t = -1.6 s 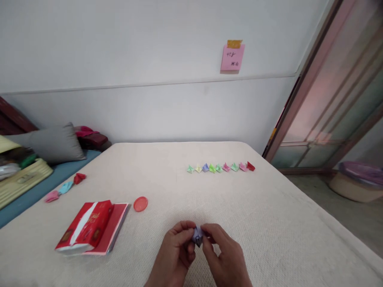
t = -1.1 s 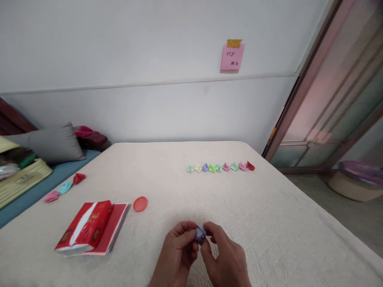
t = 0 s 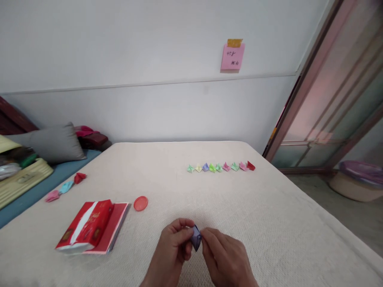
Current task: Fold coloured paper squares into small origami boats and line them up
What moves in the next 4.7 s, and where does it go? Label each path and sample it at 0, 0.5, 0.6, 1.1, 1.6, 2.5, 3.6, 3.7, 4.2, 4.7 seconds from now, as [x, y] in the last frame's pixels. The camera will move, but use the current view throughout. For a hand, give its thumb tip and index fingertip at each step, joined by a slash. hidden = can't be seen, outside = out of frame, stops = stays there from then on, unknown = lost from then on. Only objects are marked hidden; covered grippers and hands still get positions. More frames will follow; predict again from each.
purple folded origami paper: [196, 238] [200, 235] [199, 233] [200, 231] [200, 232] [195, 228] [202, 229] [202, 229] [204, 227] [199, 228]
left hand: [195, 228]/[195, 225] [202, 237]/[198, 223] [202, 237]/[200, 227] [201, 234]/[201, 235] [197, 230]/[192, 229] [193, 225]/[192, 213] [199, 233]/[200, 220] [199, 233]/[198, 220] [201, 233]/[197, 218] [202, 230]/[200, 227]
right hand: [207, 240]/[198, 239] [209, 235]/[205, 236] [209, 234]/[204, 236] [210, 235]/[204, 235] [212, 229]/[207, 232] [209, 234]/[202, 232] [211, 230]/[206, 223] [212, 229]/[208, 222] [214, 227]/[210, 222] [210, 235]/[198, 229]

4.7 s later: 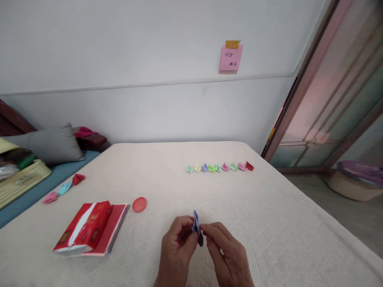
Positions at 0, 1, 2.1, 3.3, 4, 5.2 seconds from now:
left hand: [200, 230]/[198, 227] [189, 221]/[193, 223] [194, 230]/[200, 224] [197, 235]/[201, 225] [198, 233]/[196, 219] [198, 235]/[203, 239]
right hand: [208, 235]/[197, 230] [208, 234]/[205, 238] [210, 235]/[203, 230] [212, 230]/[211, 226] [203, 236]/[205, 225] [204, 236]/[196, 227]

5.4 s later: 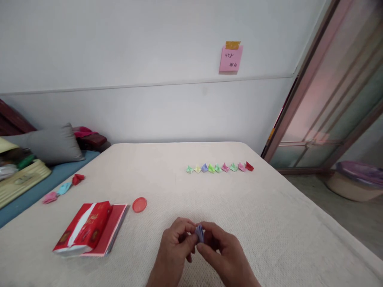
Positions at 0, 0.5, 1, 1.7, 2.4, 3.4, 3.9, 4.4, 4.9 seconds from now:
purple folded origami paper: [199, 233] [201, 243] [202, 243] [200, 237] [202, 236] [200, 233] [200, 235] [199, 235] [203, 236]
left hand: [200, 232]/[203, 239] [201, 237]/[201, 239] [203, 242]/[199, 243] [200, 236]/[198, 238] [199, 238]/[202, 240] [197, 233]/[191, 218] [196, 230]/[190, 217] [198, 232]/[190, 216] [199, 234]/[201, 235]
right hand: [200, 241]/[195, 232] [205, 240]/[205, 243] [205, 245]/[211, 247] [201, 236]/[203, 237] [205, 237]/[206, 241] [202, 236]/[209, 235] [203, 236]/[208, 236] [203, 232]/[204, 236] [206, 238]/[205, 238]

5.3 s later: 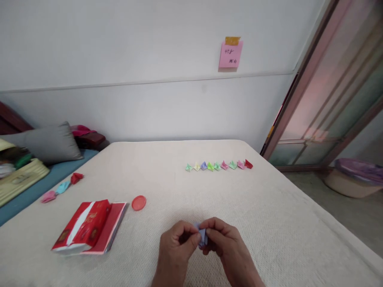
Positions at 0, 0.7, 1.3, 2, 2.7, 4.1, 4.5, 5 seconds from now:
purple folded origami paper: [202, 235] [204, 233] [199, 231] [202, 236] [192, 222] [198, 236] stops
left hand: [202, 234]/[202, 238] [201, 236]/[195, 219] [197, 230]/[192, 215] [200, 236]/[197, 220] [196, 226]/[197, 229] [199, 236]/[197, 233] [198, 232]/[197, 226] [198, 230]/[199, 235]
right hand: [205, 229]/[200, 230] [208, 227]/[212, 223] [203, 228]/[206, 222] [206, 228]/[214, 227] [206, 226]/[206, 220] [205, 233]/[204, 235] [201, 232]/[197, 239] [199, 232]/[196, 243]

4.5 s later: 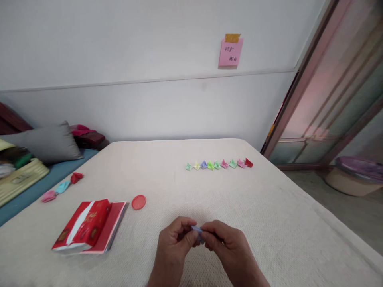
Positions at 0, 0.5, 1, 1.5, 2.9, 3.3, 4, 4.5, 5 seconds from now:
left hand: [198, 231]/[197, 226] [198, 230]/[199, 234] [200, 232]/[198, 240] [209, 238]/[207, 252] [202, 231]/[195, 219] [198, 228]/[196, 219] [197, 232]/[200, 224] stops
right hand: [201, 232]/[197, 239] [199, 232]/[196, 242] [201, 228]/[203, 239] [203, 230]/[208, 243] [207, 232]/[204, 228] [208, 230]/[203, 228] [209, 235]/[200, 227] [207, 234]/[201, 234] [210, 232]/[205, 237]

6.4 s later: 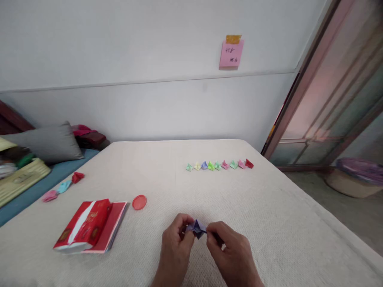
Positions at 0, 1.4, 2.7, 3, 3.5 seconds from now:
left hand: [192, 228]/[197, 226] [197, 228]/[200, 222] [193, 236]/[204, 238] [192, 230]/[199, 232] [193, 233]/[201, 233]
right hand: [211, 232]/[208, 240] [212, 223]/[211, 226] [212, 224]/[210, 225] [209, 227]/[206, 228] [211, 228]/[206, 227]

